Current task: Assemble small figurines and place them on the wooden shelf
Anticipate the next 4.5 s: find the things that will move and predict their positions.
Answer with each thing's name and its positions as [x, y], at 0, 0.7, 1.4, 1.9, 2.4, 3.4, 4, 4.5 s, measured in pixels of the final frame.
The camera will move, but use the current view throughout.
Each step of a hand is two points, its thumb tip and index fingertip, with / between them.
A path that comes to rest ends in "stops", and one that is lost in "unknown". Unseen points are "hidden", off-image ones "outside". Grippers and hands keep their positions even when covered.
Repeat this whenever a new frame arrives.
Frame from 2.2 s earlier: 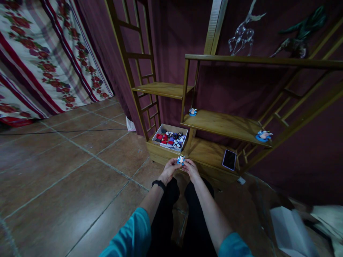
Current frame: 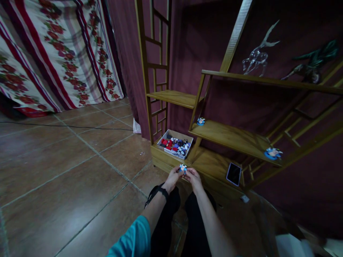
small cow figurine with blue base: [183, 169] [178, 167] [176, 166] [183, 169] stops
left hand: [186, 172]/[185, 169] [176, 167]/[181, 166] [174, 165]/[178, 167] [184, 169]/[182, 167] stops

